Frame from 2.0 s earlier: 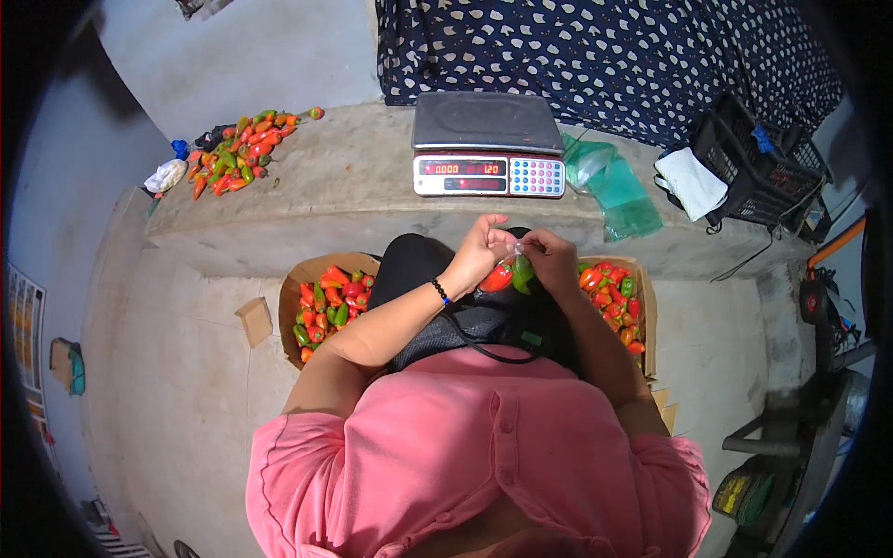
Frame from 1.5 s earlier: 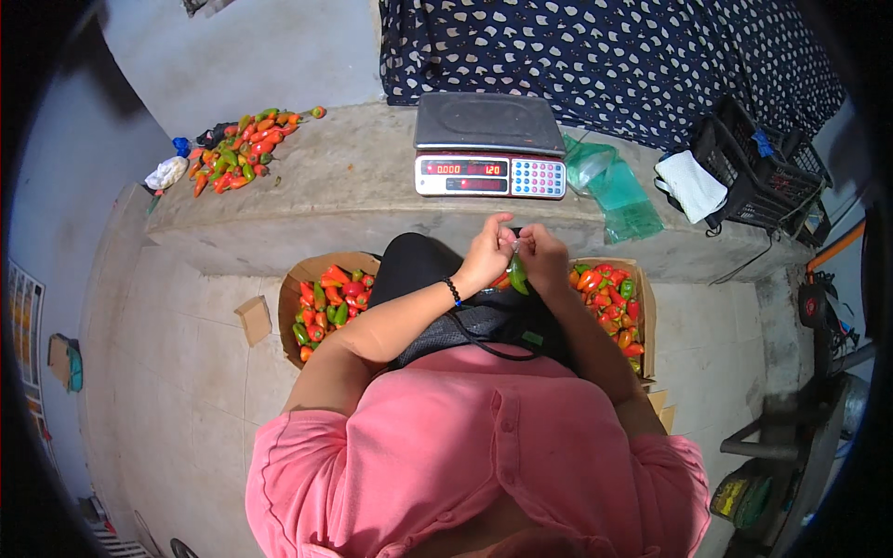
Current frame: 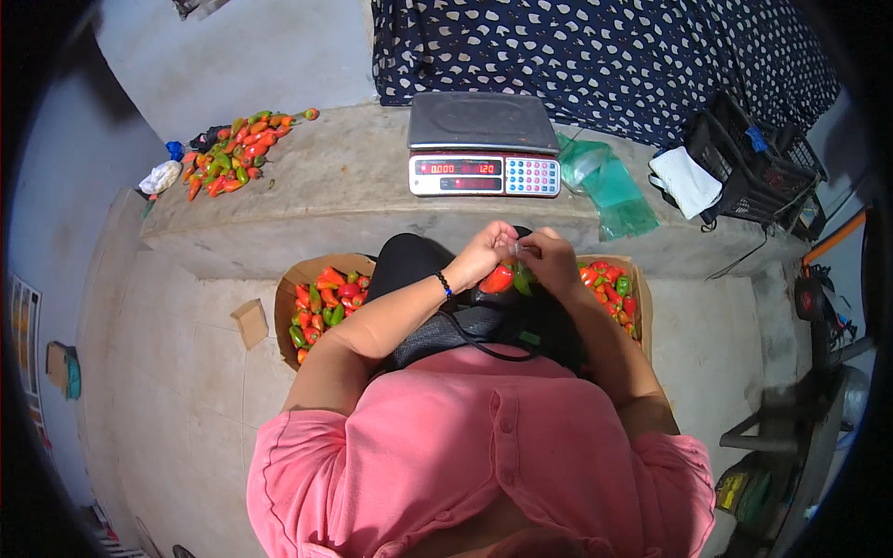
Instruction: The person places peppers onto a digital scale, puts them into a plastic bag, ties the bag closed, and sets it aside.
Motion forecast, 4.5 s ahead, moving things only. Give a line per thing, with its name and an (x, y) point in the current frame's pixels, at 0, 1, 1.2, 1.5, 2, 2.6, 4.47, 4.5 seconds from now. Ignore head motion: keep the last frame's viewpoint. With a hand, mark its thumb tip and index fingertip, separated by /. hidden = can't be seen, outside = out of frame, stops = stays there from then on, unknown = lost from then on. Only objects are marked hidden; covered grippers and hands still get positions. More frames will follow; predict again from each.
clear plastic bag of peppers: (505, 276) (513, 291) (511, 294) (516, 291) (512, 292) (514, 268) (525, 277) (525, 276)
left hand: (513, 246)/(515, 238) (512, 258)/(515, 261) (507, 263)/(509, 258) (509, 257)/(511, 253) (511, 270)/(511, 267) (502, 237)/(502, 232) (518, 241)/(518, 244) (519, 241)/(519, 244)

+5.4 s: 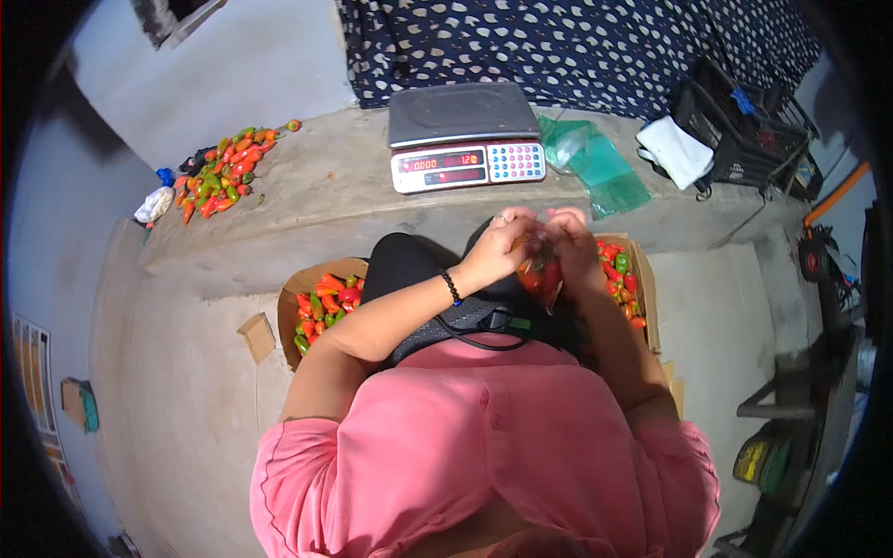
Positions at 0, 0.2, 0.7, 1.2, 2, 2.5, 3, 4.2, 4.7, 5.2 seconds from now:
clear plastic bag of peppers: (539, 268) (617, 272) hidden hidden hidden hidden hidden hidden hidden hidden
left hand: (529, 250)/(534, 227) (510, 250)/(508, 212) (414, 257)/(409, 250) (538, 264)/(539, 254) (283, 536)/(343, 516) unknown
right hand: (549, 232)/(548, 232) (653, 256)/(650, 254) (630, 424)/(629, 427) (607, 317)/(611, 318) (591, 341)/(598, 343) (588, 342)/(597, 345) (582, 344)/(594, 346) (581, 340)/(589, 343) (588, 333)/(594, 329) (577, 332)/(588, 327)

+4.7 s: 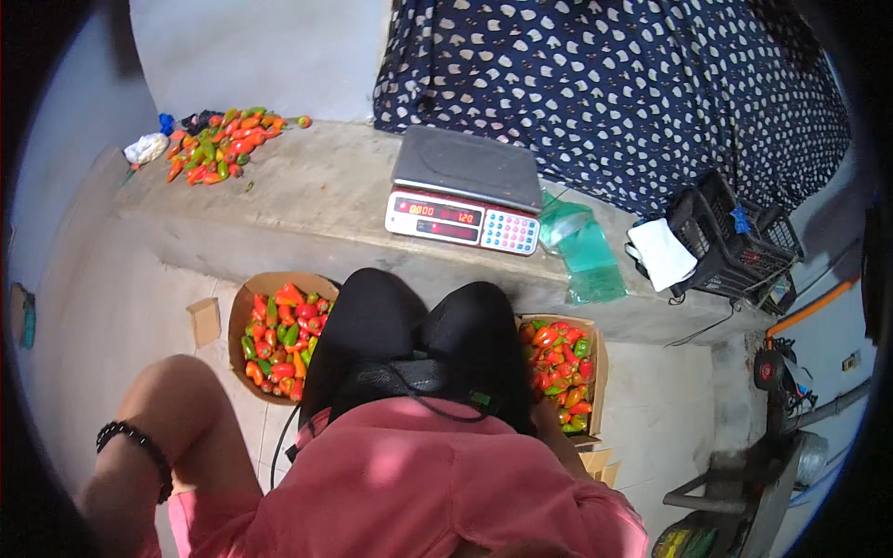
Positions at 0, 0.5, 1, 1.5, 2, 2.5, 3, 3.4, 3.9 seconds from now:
pair of peppers, long orange and red-green: hidden hidden hidden hidden hidden hidden (560, 370) (499, 177) (486, 172)
right hand: (534, 405)/(541, 403) (524, 403)/(536, 401) (524, 406)/(533, 406) (529, 406)/(537, 404) (533, 398)/(542, 393) (533, 393)/(541, 388) (546, 370)/(550, 364) (484, 163)/(490, 150) (579, 278)/(602, 284)

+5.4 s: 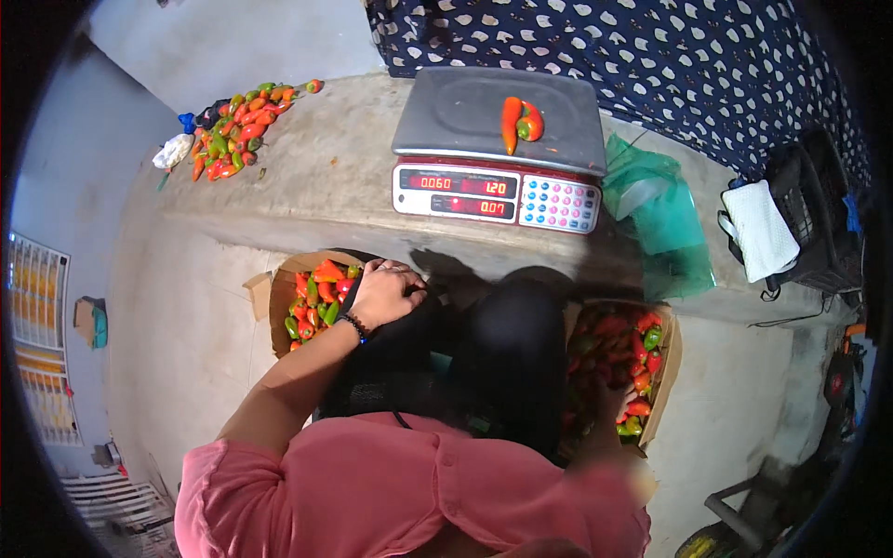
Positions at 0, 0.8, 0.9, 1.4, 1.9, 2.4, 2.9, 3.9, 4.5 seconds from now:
handful of three red, orange and yellow-green peppers: hidden hidden hidden hidden hidden (616, 250) (470, 111) (477, 103) (477, 103)
right hand: (595, 374)/(630, 379) (603, 373)/(633, 372) (602, 372)/(632, 370) (591, 369)/(624, 366) (587, 364)/(605, 348) (593, 248)/(595, 239) (477, 113)/(460, 112) (600, 194)/(594, 181) (617, 198)/(627, 193)

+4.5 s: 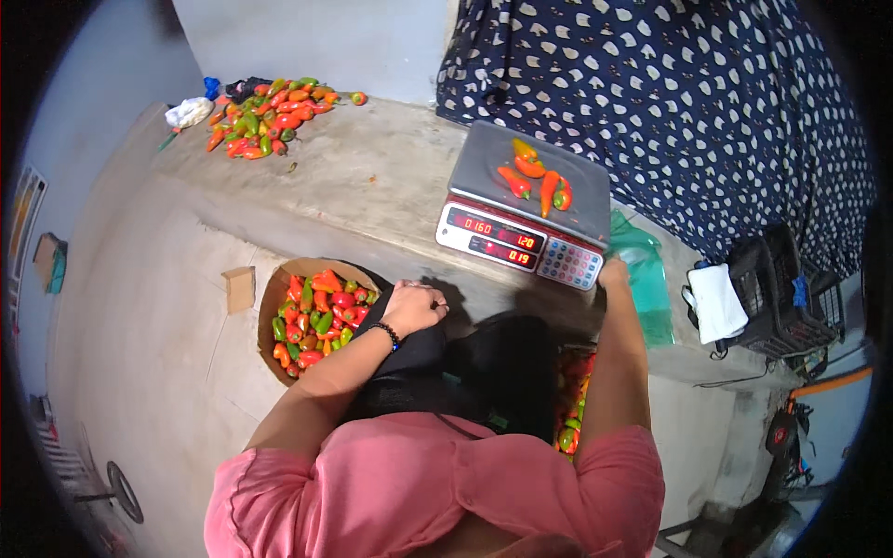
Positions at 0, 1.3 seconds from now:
right hand: (603, 266)/(612, 263) (638, 242)/(636, 246)

